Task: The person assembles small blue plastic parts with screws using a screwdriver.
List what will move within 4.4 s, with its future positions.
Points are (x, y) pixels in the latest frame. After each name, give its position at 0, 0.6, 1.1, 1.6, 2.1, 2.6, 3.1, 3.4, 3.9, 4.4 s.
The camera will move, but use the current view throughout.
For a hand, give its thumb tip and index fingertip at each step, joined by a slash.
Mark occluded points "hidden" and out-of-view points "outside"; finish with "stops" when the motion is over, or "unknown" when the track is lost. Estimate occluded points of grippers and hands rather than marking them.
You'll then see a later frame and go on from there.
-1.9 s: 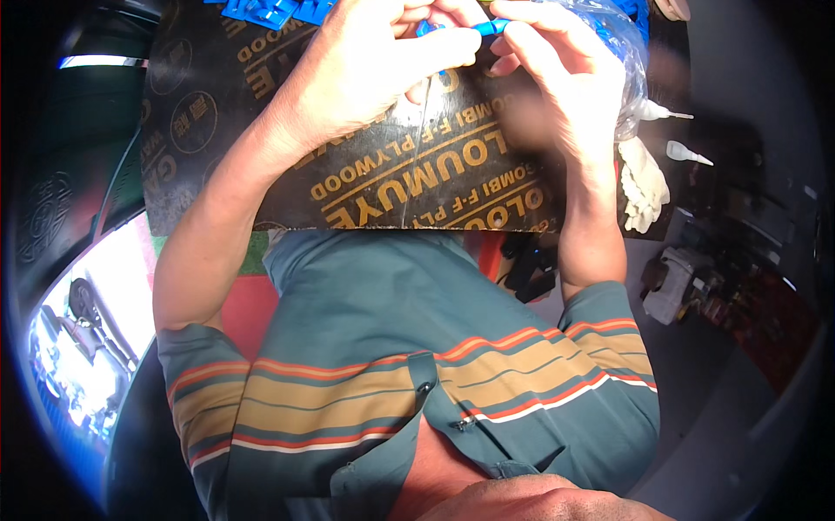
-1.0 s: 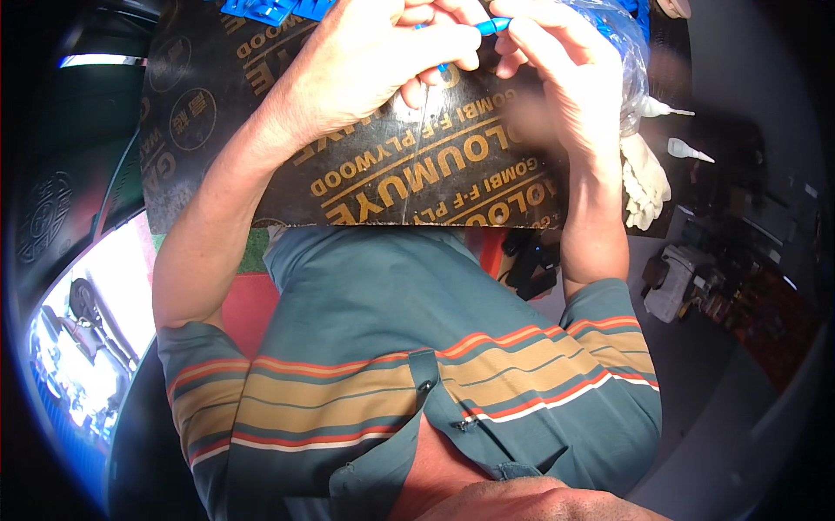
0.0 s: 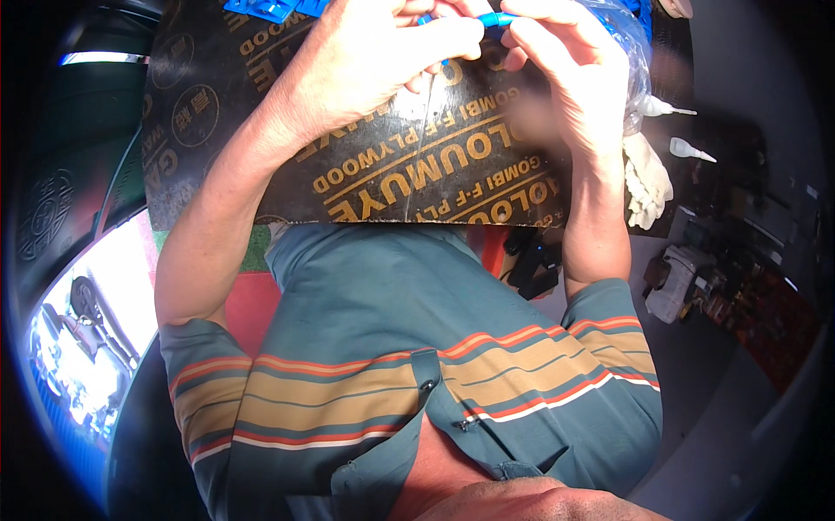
blue plastic bracket with stem: (425, 20) (429, 19) (441, 20) (439, 19) (438, 18) (435, 21) (436, 19) (436, 19) (453, 58) (457, 54)
small blue plastic cap: (506, 20) (507, 19) (508, 18) (509, 18) (511, 18) (512, 18) (524, 16) (536, 15) (542, 10) (525, 11)
left hand: (470, 39)/(475, 20) (470, 38)/(479, 20) (461, 28)/(476, 7) (464, 31)/(473, 16) (472, 36)/(478, 17) (471, 44)/(482, 19) (478, 41)/(488, 17) (479, 43)/(491, 18) (474, 26)/(489, 15) (477, 25)/(489, 10)

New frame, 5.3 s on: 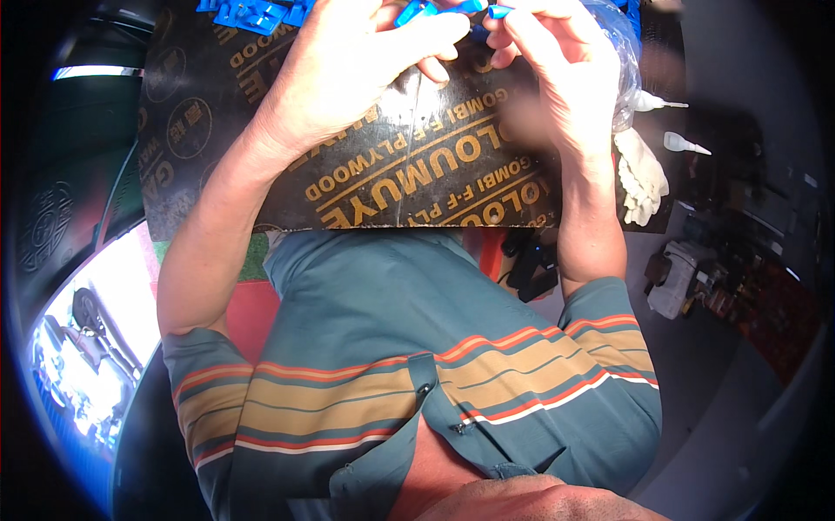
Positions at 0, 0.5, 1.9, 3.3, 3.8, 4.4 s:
blue plastic bracket with stem: (424, 10) (410, 17) (407, 24) (417, 2) (459, 39) (450, 60)
left hand: (451, 29)/(467, 1) (461, 27)/(471, 10) (462, 34)/(465, 10) (450, 7)/outside (461, 16)/(488, 16) (459, 53)/(471, 32)
right hand: (508, 17)/(501, 8) (503, 27)/(504, 8) (492, 33)/(494, 11) (508, 25)/(506, 7) (514, 26)/(509, 8) (518, 18)/outside

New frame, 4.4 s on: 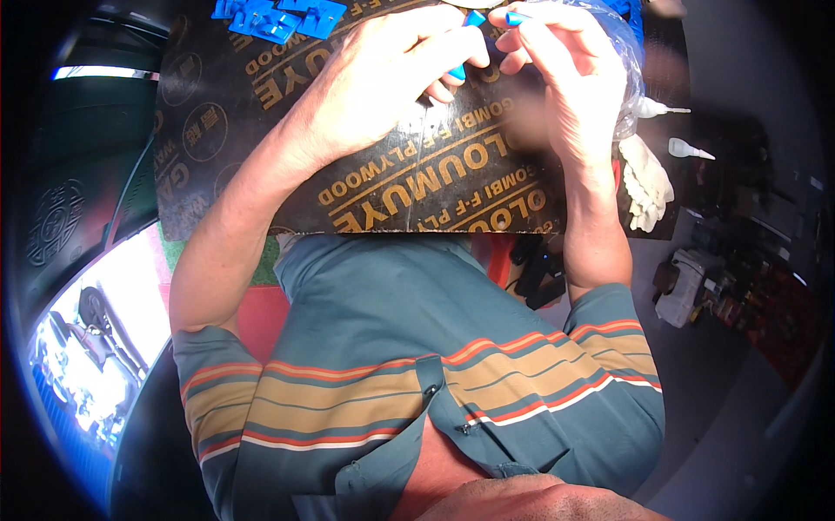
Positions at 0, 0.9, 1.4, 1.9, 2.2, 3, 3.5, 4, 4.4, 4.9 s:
blue plastic bracket with stem: (458, 70) (439, 39) (469, 29) (441, 19) (436, 24) (437, 26) (437, 45) (438, 20) (442, 23) (449, 32)
left hand: (466, 63)/(477, 43) (459, 51)/(460, 15) (478, 51)/(488, 36) (457, 34)/(477, 27) (464, 46)/(471, 38) (463, 40)/(467, 12) (440, 10)/(476, 29) (457, 37)/(476, 17) (462, 36)/outside (459, 50)/(473, 0)
right hand: (522, 28)/(520, 11) (509, 37)/(508, 16) (525, 28)/(521, 16) (521, 27)/(519, 12) (515, 37)/(514, 17) (510, 41)/(512, 18) (507, 35)/(506, 18) (514, 34)/(512, 16) stops

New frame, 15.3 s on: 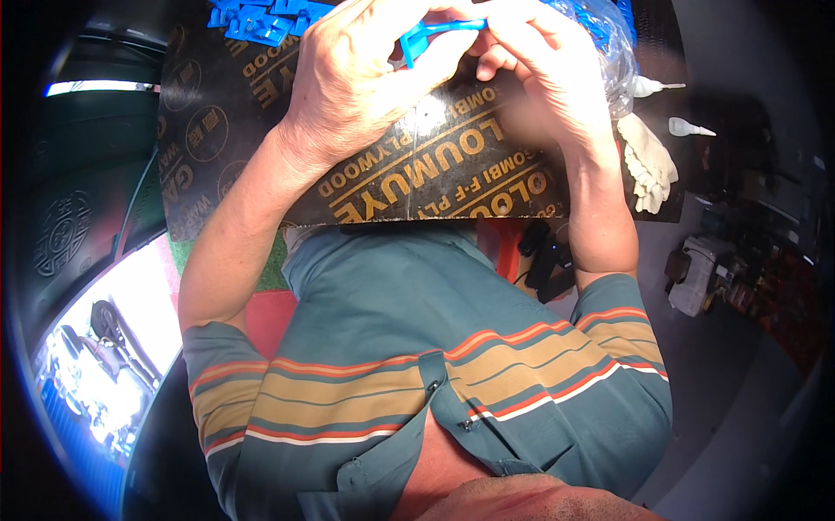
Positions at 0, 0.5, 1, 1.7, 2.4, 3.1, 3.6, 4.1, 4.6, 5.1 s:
blue plastic bracket with stem: (419, 38) (396, 10) (413, 50) (421, 42) (417, 44) (413, 43) (413, 40) (415, 42) (420, 44) (423, 53)
small blue plastic cap: (478, 23) outside (477, 7) (477, 14) (479, 12) (464, 20) hidden hidden hidden (471, 15)
left hand: (454, 42)/(458, 6) (445, 15)/outside (438, 11)/(460, 11) (441, 1)/(472, 24) outside/(465, 25) (433, 7)/(452, 31) (413, 6)/(442, 32) (408, 35)/(451, 25) (425, 17)/(464, 32) (435, 20)/(466, 34)
right hand: (494, 24)/(471, 20) (509, 17)/(473, 11) (483, 24)/outside (486, 20)/(485, 7) (488, 18)/(484, 7) (480, 14)/(475, 10) (481, 15)/(473, 10) (489, 10)/(478, 6) stops

